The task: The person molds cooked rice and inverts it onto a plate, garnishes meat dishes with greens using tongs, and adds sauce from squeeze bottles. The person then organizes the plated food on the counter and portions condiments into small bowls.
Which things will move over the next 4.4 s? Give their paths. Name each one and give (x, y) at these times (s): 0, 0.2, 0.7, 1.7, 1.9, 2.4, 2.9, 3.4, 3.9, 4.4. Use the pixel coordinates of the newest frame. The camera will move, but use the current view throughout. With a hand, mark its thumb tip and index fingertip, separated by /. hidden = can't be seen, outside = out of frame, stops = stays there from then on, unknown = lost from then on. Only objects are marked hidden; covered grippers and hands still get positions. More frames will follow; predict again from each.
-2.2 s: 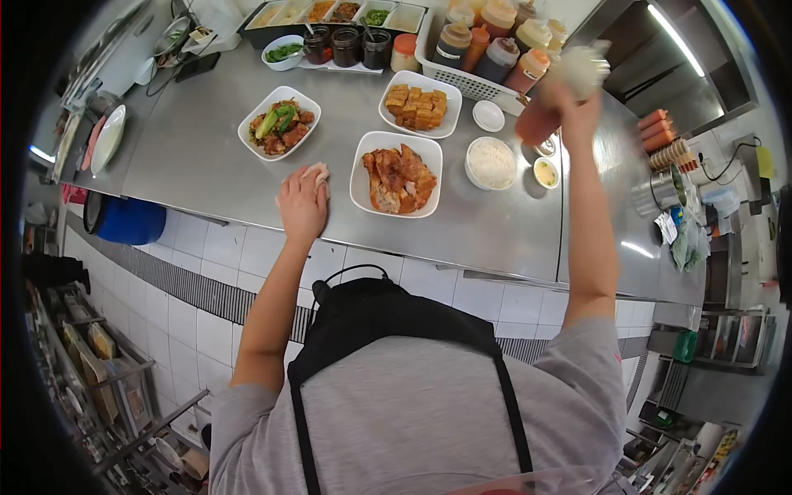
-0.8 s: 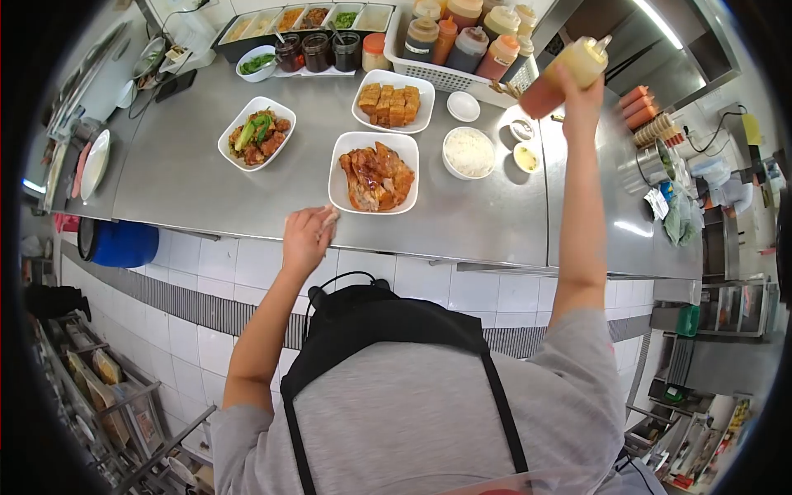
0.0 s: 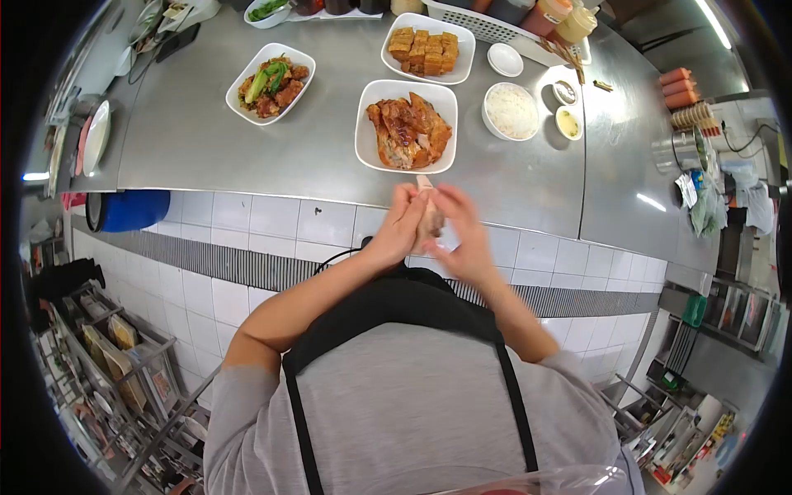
pink wiping cloth: (428, 210) (453, 215) (502, 196) (515, 187) stops
wooden clothespin: (603, 85) (603, 85) (603, 85) (603, 85) (603, 85) (605, 81) (575, 62) (524, 35) stops
left hand: (415, 191)/(423, 189) (410, 196)/(420, 216) (369, 150)/(378, 171) (353, 147)/(360, 166) (360, 151)/(367, 171) (365, 152)/(376, 177) (355, 149)/(373, 176) (350, 150)/(371, 176) (342, 154)/(365, 176) (330, 160)/(360, 172)
right hand: (434, 222)/(441, 192) (455, 199)/(462, 187) (501, 167)/(511, 160) (591, 162)/(593, 156) (614, 124)/(615, 118) (614, 88)/(613, 82) (544, 40)/(540, 36) (553, 105)/(555, 101) (589, 116)/(590, 115) (552, 91)/(545, 81)

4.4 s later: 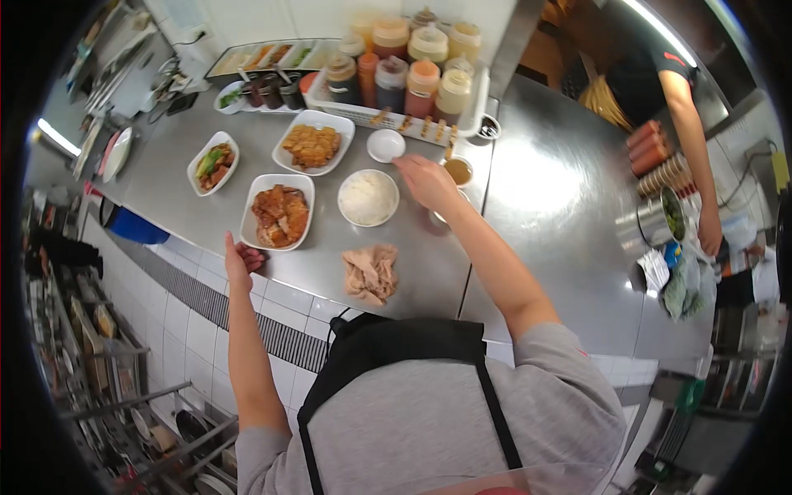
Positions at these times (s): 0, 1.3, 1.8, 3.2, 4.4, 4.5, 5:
small white condiment bowl: (386, 146) (185, 180) (210, 99) (213, 73) (579, 239) (589, 214) (589, 214)
left hand: (225, 230)/(249, 243) (148, 172)/(160, 168) (175, 101)/(185, 99) (197, 74)/(207, 72) (219, 224)/(231, 222) (222, 224)/(232, 223) (227, 223)/(235, 224)
right hand: (412, 171)/(404, 162) (240, 46)/(244, 43) (244, 54)/(247, 55) (237, 48)/(240, 42) (586, 243)/(578, 246) (588, 234)/(581, 234) (532, 178)/(531, 177)

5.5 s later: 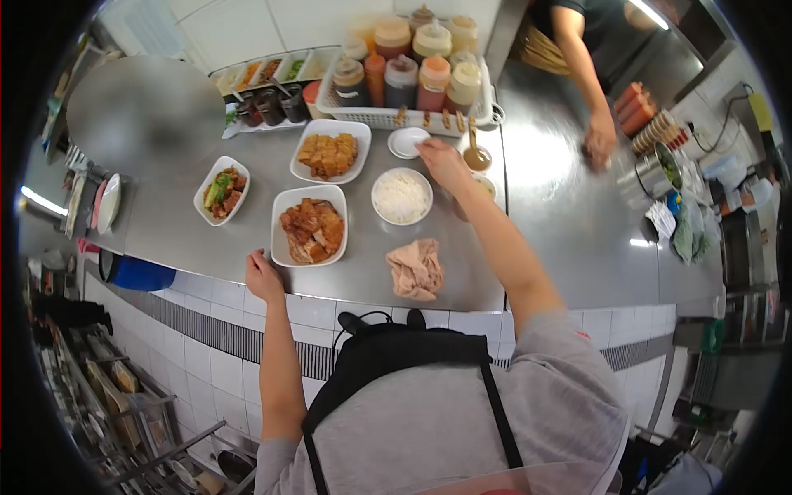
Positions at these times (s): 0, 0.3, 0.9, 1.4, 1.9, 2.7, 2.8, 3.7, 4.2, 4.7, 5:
pink wiping cloth: (416, 269) (420, 254) (601, 208) (499, 269) (632, 344) (565, 141) (560, 158) (488, 256) stops
left hand: (255, 248)/(262, 249) (255, 248)/(261, 248) (261, 245)/(263, 249) (262, 244)/(260, 247) (261, 245)/(258, 249) (256, 249)/(260, 253) (258, 246)/(262, 252) (263, 248)/(270, 265) (263, 241)/(263, 237) stops
right hand: (425, 152)/(420, 143) (408, 265)/(404, 243) (599, 192)/(599, 193) (506, 272)/(503, 258) (641, 336)/(641, 336) (541, 135)/(548, 123) (538, 154)/(543, 138) (404, 262)/(403, 255) (386, 260)/(400, 268) (379, 252)/(386, 241) (340, 242)/(336, 235)

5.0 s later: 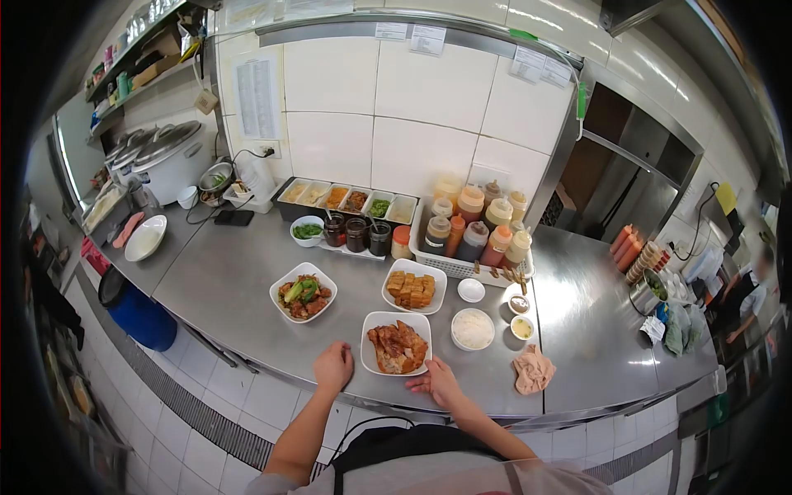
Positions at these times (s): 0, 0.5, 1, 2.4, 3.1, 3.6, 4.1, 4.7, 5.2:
square white dish of sliced roast chicken: (396, 344) (396, 345) (396, 344) (396, 345) (396, 345) (398, 345) (408, 374) (563, 341) (624, 340)
square white dish of meat with greens: (303, 292) (303, 292) (303, 292) (304, 293) (321, 338) (328, 351) (335, 379) (480, 369) (584, 336)
left hand: (347, 348)/(346, 346) (347, 348)/(346, 346) (348, 346)/(346, 345) (298, 312)/(283, 308) (299, 357)/(290, 342) (304, 370)/(296, 347) (312, 401)/(302, 373) (443, 395)/(434, 356) (573, 345)/(564, 330)
right hand: (425, 358)/(417, 353) (422, 362)/(415, 356) (422, 363)/(415, 357) (422, 363)/(416, 358) (422, 362)/(416, 358) (423, 363)/(421, 353) (436, 391)/(428, 377) (581, 367)/(574, 351) (634, 350)/(628, 347)

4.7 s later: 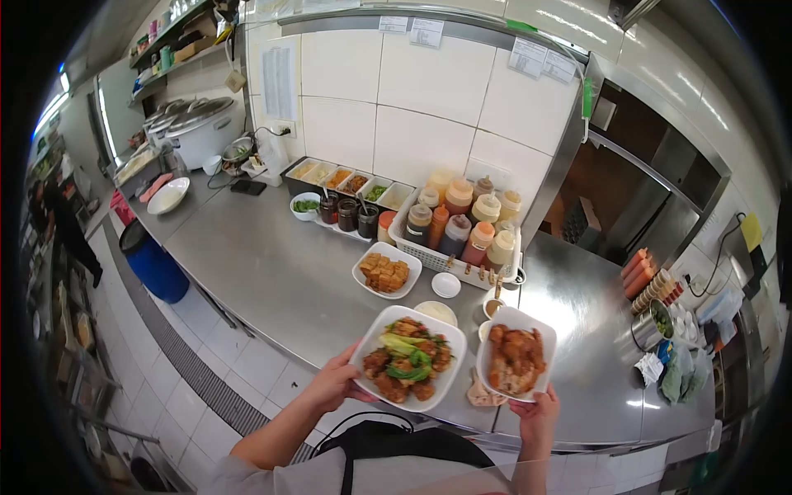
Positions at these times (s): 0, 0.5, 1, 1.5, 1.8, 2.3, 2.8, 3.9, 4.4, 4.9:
pink wiping cloth: (484, 392) (484, 392) (484, 392) (484, 392) (484, 392) (484, 392) (484, 392) (484, 392) (475, 382) (359, 317)
square white dish of sliced roast chicken: (516, 355) (609, 373) (609, 328) stops
square white dish of meat with greens: (408, 359) (563, 358) (575, 315) (574, 298) stops
square white dish of crispy pork slices: (386, 271) (386, 271) (386, 271) (386, 271) (387, 271) (357, 302) (420, 372) (582, 359) stops
round bowl of white rice: (436, 314) (436, 314) (436, 314) (436, 314) (431, 320) (421, 343) (513, 387) (614, 361) stops
left hand: (360, 373)/(367, 334) (542, 365)/(538, 347) (567, 314)/(547, 311) (345, 289)/(334, 280) (357, 265)/(351, 260) (337, 316)/(344, 305) (383, 386)/(394, 368) (497, 311)/(497, 307) (374, 347)/(376, 332) (274, 307)/(279, 295)
right hand: (533, 390)/(531, 370) (618, 387)/(613, 383) (627, 347)/(624, 347) (457, 363)/(486, 326) (414, 338)/(463, 306) (405, 357)/(455, 326) (497, 406)/(551, 378) (619, 388)/(616, 384) (456, 401)/(472, 386) (339, 323)/(339, 326)

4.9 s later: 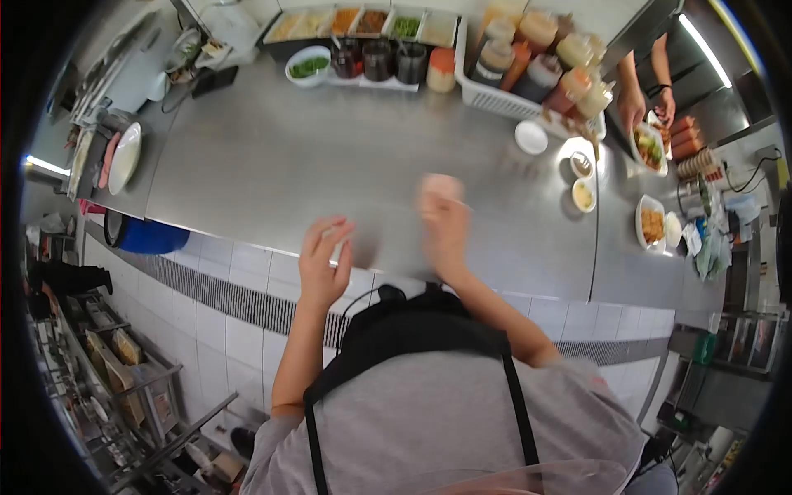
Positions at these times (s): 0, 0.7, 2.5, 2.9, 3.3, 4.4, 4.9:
pink wiping cloth: (441, 196) (482, 131) (277, 207) stops
small white condiment bowl: (531, 137) (531, 137) (529, 132) (384, 136) (335, 159) (185, 221) (220, 215)
small white condiment bowl: hidden hidden (527, 135) (385, 137) (373, 131) stops
metal tongs: hidden hidden hidden hidden hidden (315, 67) outside
left hand: (348, 240)/(351, 223) (323, 213)/(326, 194) (308, 219)/(302, 200) (372, 125)/(368, 119) (316, 149)/(316, 148) (163, 212)/(173, 212) (195, 200)/(206, 199)
right hand: (426, 215)/(423, 216) (465, 152)/(465, 132) (515, 139)/(519, 135) (396, 150)/(388, 143) (357, 75)/(349, 66) (317, 71)/(321, 61) outside

